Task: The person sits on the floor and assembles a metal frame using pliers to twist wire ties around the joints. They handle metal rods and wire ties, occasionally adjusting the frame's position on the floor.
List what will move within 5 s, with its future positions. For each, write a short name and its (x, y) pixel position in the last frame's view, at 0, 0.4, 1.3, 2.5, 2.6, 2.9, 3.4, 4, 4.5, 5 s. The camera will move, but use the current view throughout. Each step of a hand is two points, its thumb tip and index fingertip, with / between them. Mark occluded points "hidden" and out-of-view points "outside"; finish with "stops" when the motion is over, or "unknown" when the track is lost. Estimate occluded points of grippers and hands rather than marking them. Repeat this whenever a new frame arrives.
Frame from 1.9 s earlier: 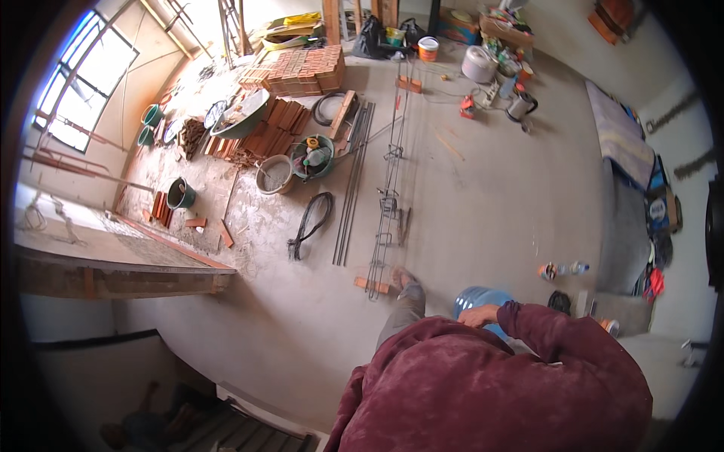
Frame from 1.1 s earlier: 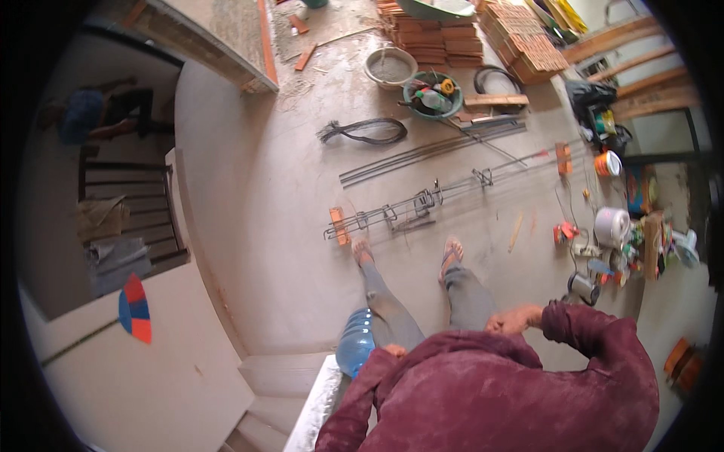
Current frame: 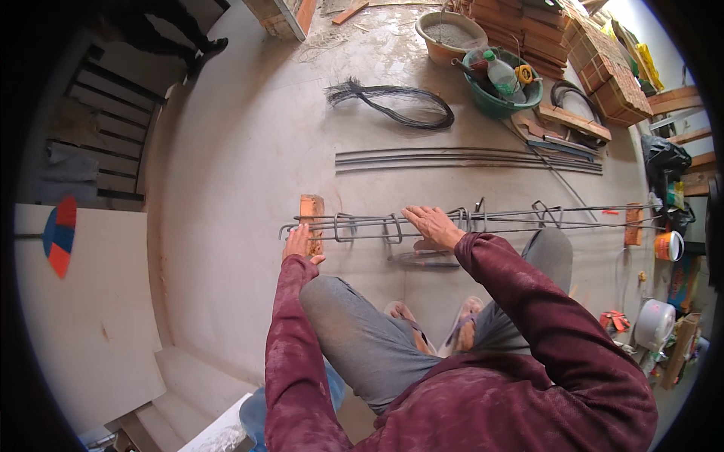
steel rebar frame with stirrups: (455, 220) (447, 223) (437, 226) (453, 224) (454, 223) (460, 221) (447, 224) (461, 220) (477, 223) (469, 223)
left hand: (322, 260)/(307, 225) (342, 257)/(325, 225) (322, 246)/(308, 222) (430, 236)/(422, 232) (431, 236)/(423, 232) (442, 236)/(436, 232) (436, 234)/(430, 234) (429, 240)/(421, 232) (435, 237)/(427, 235) (428, 238)/(419, 236)
right hand: (420, 245)/(406, 211) (400, 244)/(393, 217) (406, 241)/(404, 219) (458, 229)/(455, 217) (474, 225)/(473, 215) (446, 230)/(449, 204) unknown

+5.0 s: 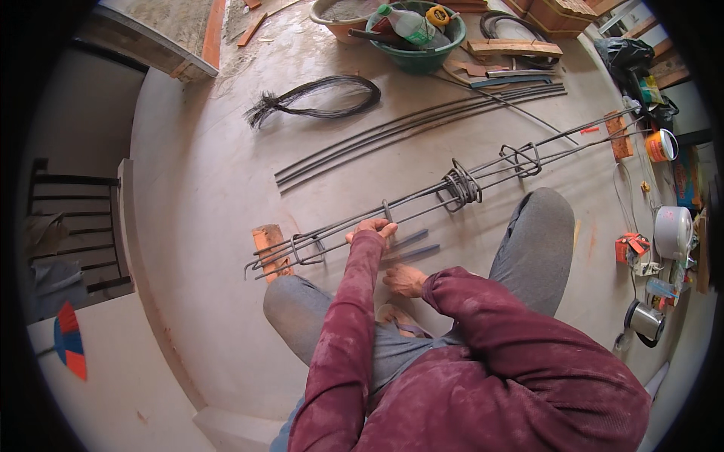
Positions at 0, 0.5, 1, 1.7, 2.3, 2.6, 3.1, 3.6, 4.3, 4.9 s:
steel rebar frame with stirrups: (425, 199) (432, 204) (414, 196) (406, 311) stops
short thin wire tie: (388, 275) (423, 223) (423, 223) (400, 218) (331, 197) (284, 218) (254, 228) (255, 232) (335, 294) hidden
left hand: (397, 226)/(388, 227) (400, 222)/(392, 220) (402, 216)/(394, 219) (362, 211)/(377, 213) (343, 211)/(348, 207) (300, 226)/(306, 221) (268, 239)/(274, 233) (250, 239)/(253, 236) (187, 266)/(189, 267) (179, 381)/(171, 372)
right hand: (393, 291)/(398, 288) (426, 231)/(423, 231) (428, 228)/(423, 231) (435, 194)/(425, 199) (436, 210)/(426, 214) (393, 264)/(365, 258) (366, 331)/(352, 321) (382, 270)/(356, 262) (377, 309)/(373, 303) (300, 278)/(310, 281)

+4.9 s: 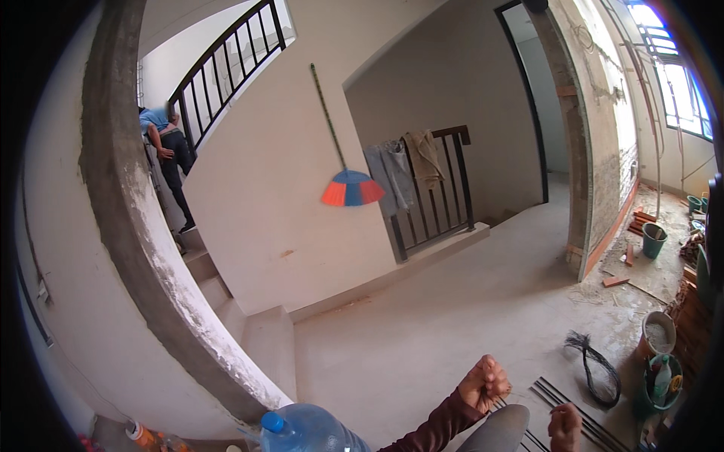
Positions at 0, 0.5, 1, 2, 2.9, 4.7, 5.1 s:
steel rebar frame with stirrups: (529, 440) (529, 440) (529, 440) (529, 440) outside stops
left hand: (487, 371)/(492, 365) (477, 376)/(492, 360) (468, 397)/(470, 403) (503, 405)/(502, 408) outside outside outside
right hand: (550, 419)/(543, 426) (520, 439)/(518, 444) (512, 451)/(508, 451) outside outside outside outside

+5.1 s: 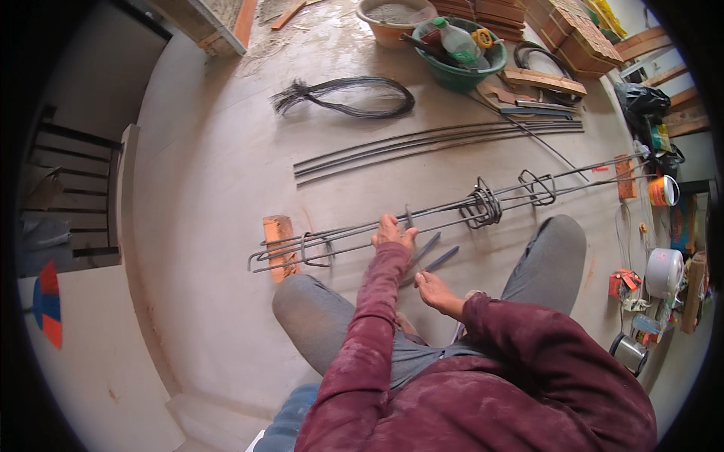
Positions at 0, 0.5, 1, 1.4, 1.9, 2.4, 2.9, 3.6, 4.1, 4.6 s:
steel rebar frame with stirrups: (438, 217) (440, 215) (444, 214) (445, 215) (445, 214) (447, 213) (445, 216) (452, 213) (341, 240) (314, 251)
short thin wire tie: (413, 258) (413, 244) (415, 234) (417, 227) (418, 229) (415, 230) (415, 234) (422, 224) hidden hidden
left hand: (414, 232)/(394, 221) (412, 231)/(401, 226) (412, 229)/(409, 225) (413, 228)/(411, 226) (412, 233)/(410, 225) (410, 233)/(410, 226) (414, 231)/(415, 226) (420, 235)/(419, 226) (402, 191)/(392, 178) (406, 200)/(400, 193)
right hand: (419, 274)/(419, 285) (415, 257)/(416, 260) (419, 248)/(421, 240) (426, 227)/(426, 225) (430, 224)/(429, 224) (429, 240)/(419, 233) (420, 250)/(416, 238) (425, 222)/(429, 221) (414, 215)/(419, 201) (394, 201)/(398, 208)

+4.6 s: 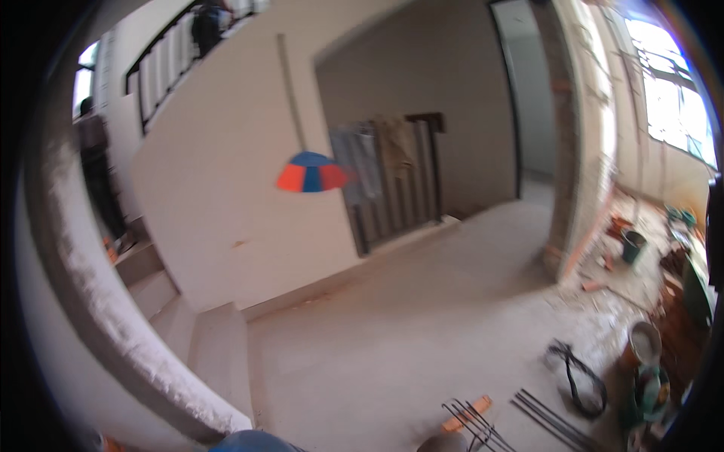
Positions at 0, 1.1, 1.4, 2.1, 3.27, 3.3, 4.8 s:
steel rebar frame with stirrups: (481, 429) outside stops
left hand: outside/(545, 448) outside outside outside outside stops
right hand: (539, 448)/outside outside outside outside outside outside outside

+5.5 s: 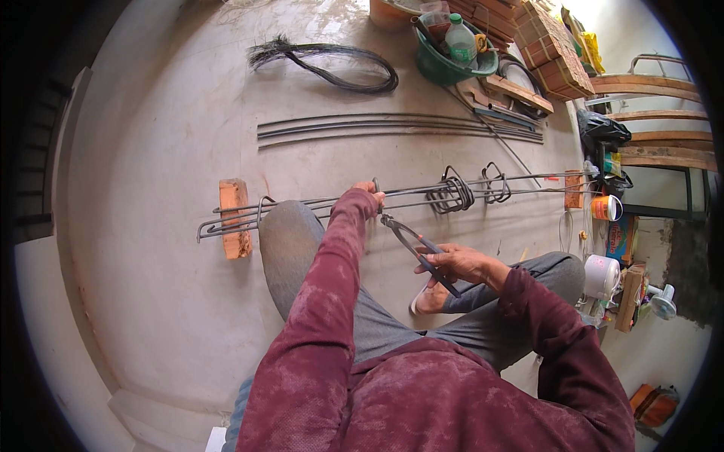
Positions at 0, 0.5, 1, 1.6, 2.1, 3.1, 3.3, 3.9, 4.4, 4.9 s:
blue-handled pliers: (416, 247) (419, 239) (412, 200) (410, 185) (414, 245) (411, 251) (409, 253) (404, 250) (408, 245) (407, 257)
right hand: (430, 257)/(419, 257) (428, 262)/(423, 238) (439, 194)/(422, 176) (423, 164)/(425, 160) (428, 273)/(418, 271) (411, 257)/(403, 256) (409, 259)/(400, 257) (407, 276)/(406, 252) (421, 272)/(428, 260) (413, 273)/(400, 276)

